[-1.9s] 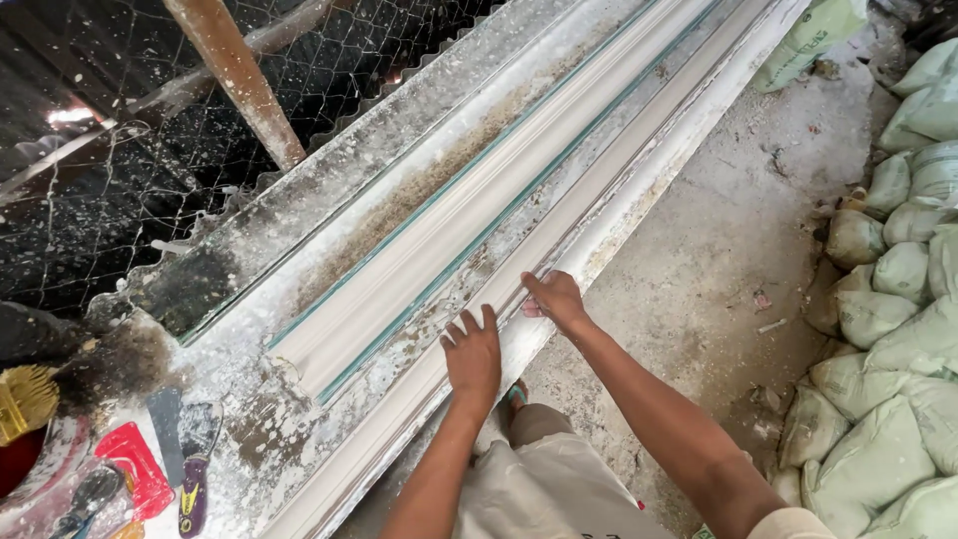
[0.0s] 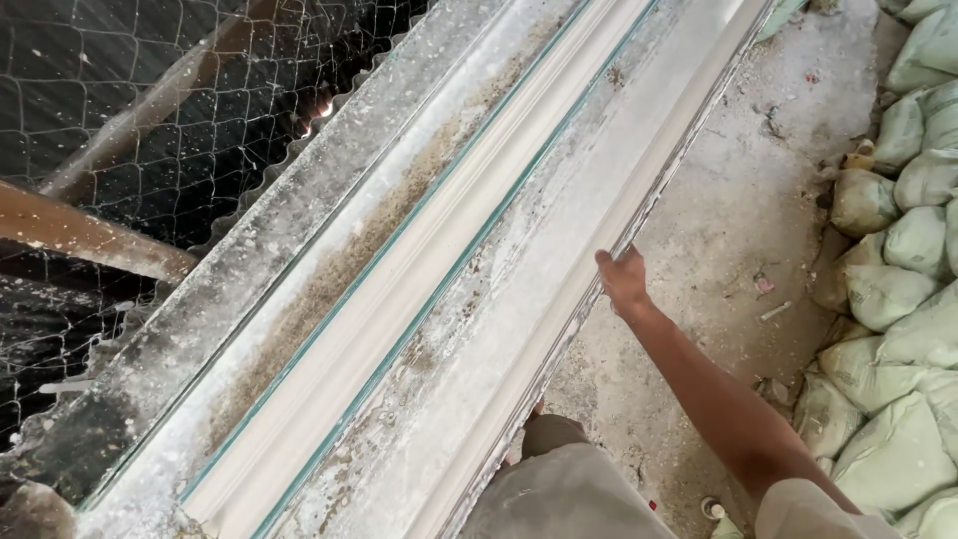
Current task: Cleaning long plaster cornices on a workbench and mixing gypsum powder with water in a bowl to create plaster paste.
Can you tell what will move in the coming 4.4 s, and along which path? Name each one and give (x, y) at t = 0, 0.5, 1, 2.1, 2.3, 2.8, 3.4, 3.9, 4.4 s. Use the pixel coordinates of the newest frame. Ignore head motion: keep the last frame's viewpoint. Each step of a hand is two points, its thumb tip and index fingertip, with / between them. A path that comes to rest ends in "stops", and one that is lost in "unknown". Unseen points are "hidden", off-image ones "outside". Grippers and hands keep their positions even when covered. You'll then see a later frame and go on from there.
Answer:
long grey cornice mould with white plaster: (576, 277) (595, 216) (576, 242) (570, 256) stops
long teal-edged cornice mould with white plaster: (434, 247) (434, 247) (434, 247) (434, 247) (434, 247) (448, 246) (431, 262) (434, 266) (439, 250)
right hand: (599, 253)/(617, 241) (605, 181)/(631, 160) (563, 158)/(602, 136) (481, 195)/(473, 182) (432, 261)/(421, 256) (438, 285)/(443, 275) (433, 291)/(438, 290) (435, 286)/(439, 280) (441, 265)/(443, 265)

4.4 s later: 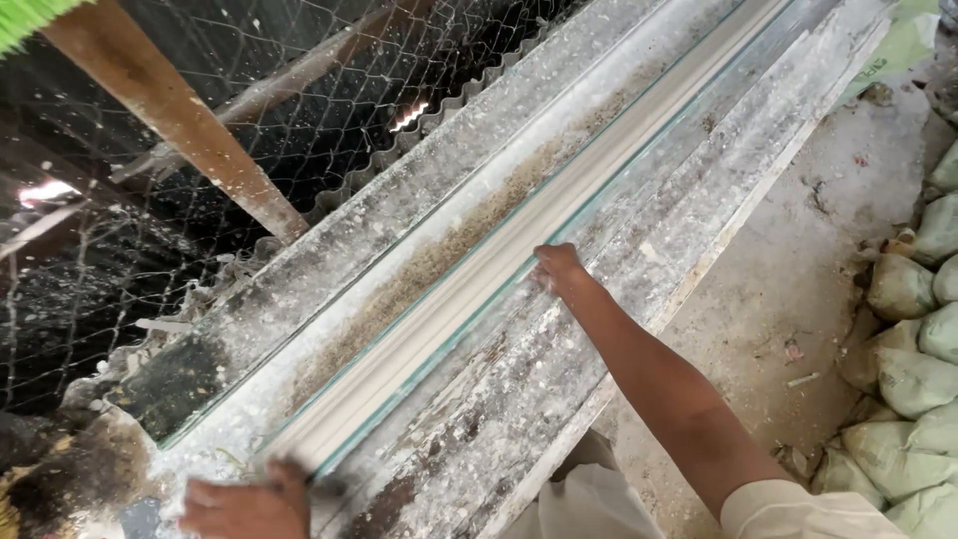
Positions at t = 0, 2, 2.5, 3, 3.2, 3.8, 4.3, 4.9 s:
long teal-edged cornice mould with white plaster: (524, 240) (681, 153) (687, 176) (693, 185) (694, 189) (344, 488) stops
right hand: (535, 248)/(534, 251) (714, 138)/(720, 137) (701, 125)/(728, 116) (671, 130)/(715, 112) (674, 130)/(718, 113) (671, 111)/(695, 94) (571, 250)/(561, 237) (446, 537)/outside

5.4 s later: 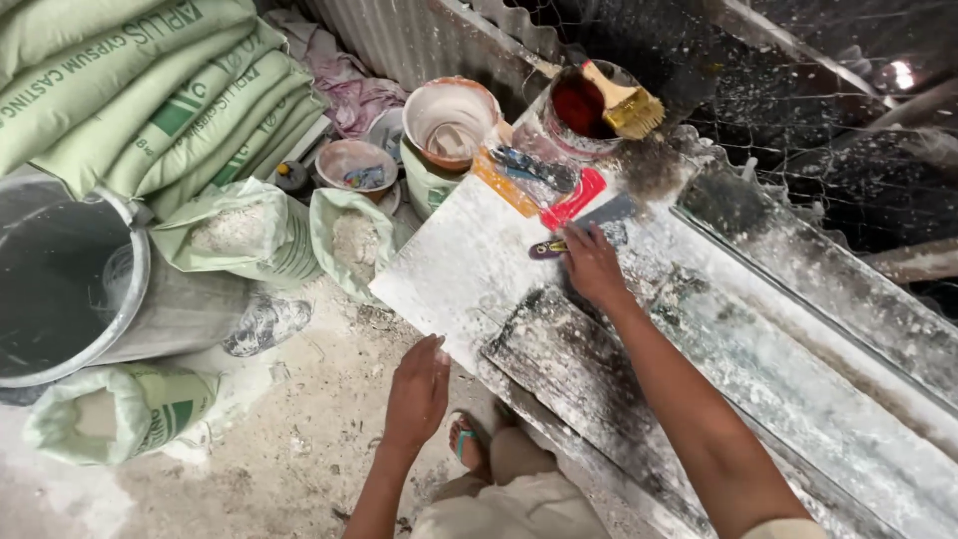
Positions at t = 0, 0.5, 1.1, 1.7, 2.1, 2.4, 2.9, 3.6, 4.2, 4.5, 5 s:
putty knife with purple handle: (573, 244) (587, 212) (601, 230) stops
plaster-coated orange mixing bowl: (452, 123) (452, 123) (493, 145) (417, 131) (404, 204) (405, 238) (461, 271) (444, 266) (424, 268) (434, 284) (426, 284)
small white plastic cup: (451, 142) (451, 142) (451, 142) (420, 149) (431, 224) (544, 207) (586, 277) (571, 291) stops
left hand: (446, 361)/(443, 342) (423, 263)/(419, 253) (481, 188)/(474, 190) (368, 185)/(373, 172) (355, 248)/(360, 235) (349, 278)/(348, 241) (384, 173)/(409, 189) (464, 280)/(464, 194) (350, 206)/(362, 193) (445, 175)/(453, 183) (379, 303)/(411, 221)
right hand: (565, 254)/(564, 226) (580, 229)/(574, 208) (453, 272)/(468, 250) (433, 214)/(455, 195) (394, 246)/(469, 212) (494, 229)/(572, 188) (564, 287)/(607, 254) (511, 272)/(548, 242) (513, 265)/(545, 243) (482, 337)/(512, 324) (519, 283)/(539, 257)

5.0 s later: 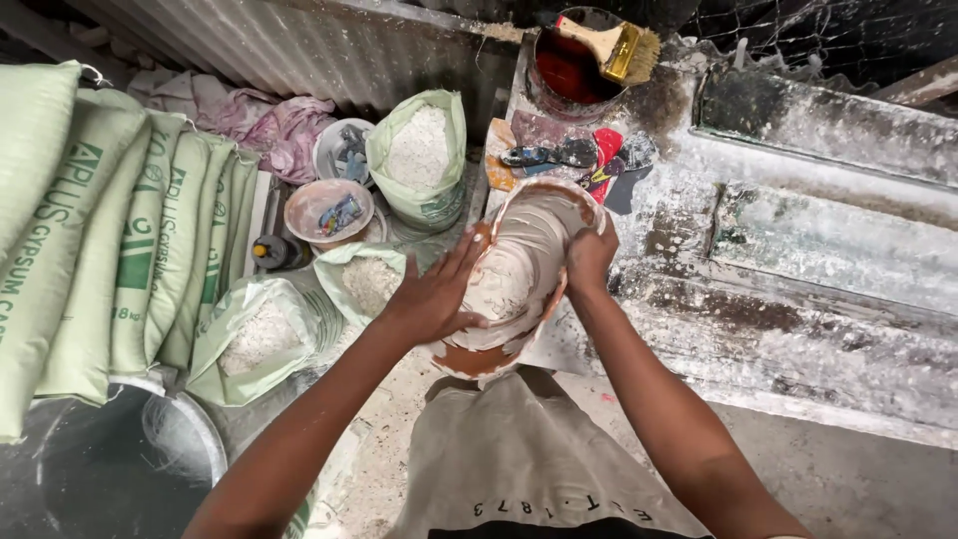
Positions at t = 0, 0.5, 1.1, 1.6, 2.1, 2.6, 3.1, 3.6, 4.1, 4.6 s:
putty knife with purple handle: (618, 165) (618, 165) (618, 165) (633, 154) (541, 247) (545, 296) (505, 240) (525, 263) (483, 214) (500, 255)
plaster-coated orange mixing bowl: (516, 280) (505, 248) (519, 259) (536, 256) (535, 264) (510, 267) (503, 262) (511, 260) (513, 263) (516, 275)
left hand: (492, 319)/(473, 232) (446, 130)/(448, 132) (488, 237)/(463, 193) (478, 238)/(425, 225) (544, 234)/(554, 223) (534, 294)/(537, 276) (526, 268)/(525, 255) (536, 258)/(531, 255) (487, 233)/(480, 216) (495, 287)/(492, 252)
right hand: (579, 231)/(584, 198) (567, 248)/(594, 219) (584, 199)/(583, 165) (635, 160)/(626, 143) (587, 294)/(568, 281) (595, 230)/(579, 219) (580, 205)/(565, 199) (587, 200)/(576, 194) (579, 215)/(570, 202) (563, 205)/(552, 193)

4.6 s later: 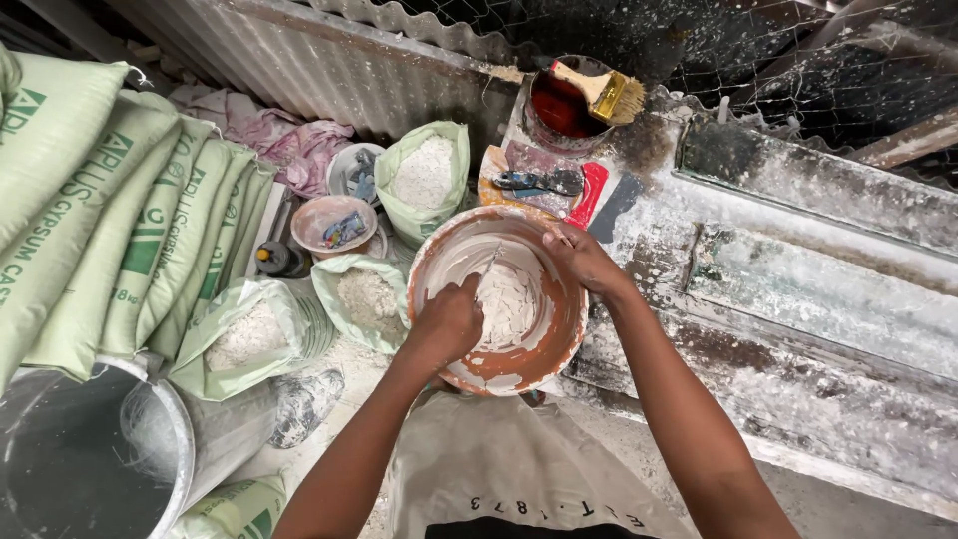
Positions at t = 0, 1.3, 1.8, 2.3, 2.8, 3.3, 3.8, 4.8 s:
putty knife with purple handle: (482, 277) (495, 251) hidden hidden hidden hidden hidden hidden
plaster-coated orange mixing bowl: (498, 301) (490, 282) (486, 285) (482, 282) (481, 284) (482, 281) stops
left hand: (475, 306)/(475, 274) (504, 261)/(501, 256) (496, 260)/(493, 250) (493, 253)/(490, 248) (504, 265)/(503, 251) (515, 272)/(505, 248) (498, 266)/(495, 266) (512, 293)/(504, 286)
right hand: (544, 234)/(535, 225) (473, 224)/(465, 212) (469, 230)/(464, 213) (469, 233)/(460, 215) (469, 238)/(458, 215) (468, 243)/(451, 225) (473, 231)/(459, 217) (465, 230)/(453, 208)

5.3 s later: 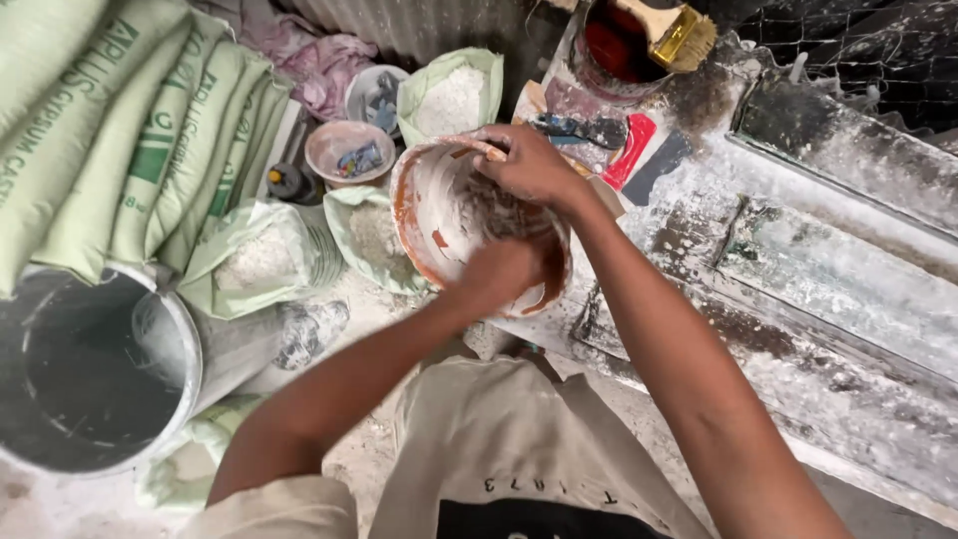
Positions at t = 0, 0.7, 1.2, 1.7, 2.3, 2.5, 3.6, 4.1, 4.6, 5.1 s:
putty knife with purple handle: hidden (496, 287) (431, 204) (393, 181) (401, 166) (420, 261) (488, 215) (522, 256) (510, 237) (516, 247)
plaster-coated orange mixing bowl: (481, 226) (485, 213) (484, 201) (480, 222) (480, 236) (479, 239) (487, 247) (501, 244) stops
left hand: (474, 242)/(472, 245) (476, 281)/(468, 282) (444, 248)/(441, 247) (405, 198)/(407, 193) (396, 188)/(402, 174) (423, 239)/(401, 251) (506, 215)/(502, 221) (523, 242)/(517, 247) (522, 243)/(523, 241) (522, 233)/(523, 234)
right hand: (474, 165)/(470, 141) (503, 155)/(478, 126) (518, 155)/(493, 115) (515, 164)/(492, 131) (497, 173)/(482, 143) (494, 173)/(480, 145) (567, 204)/(570, 193) (592, 195)/(576, 193) (601, 197)/(570, 197) (596, 201)/(573, 203)

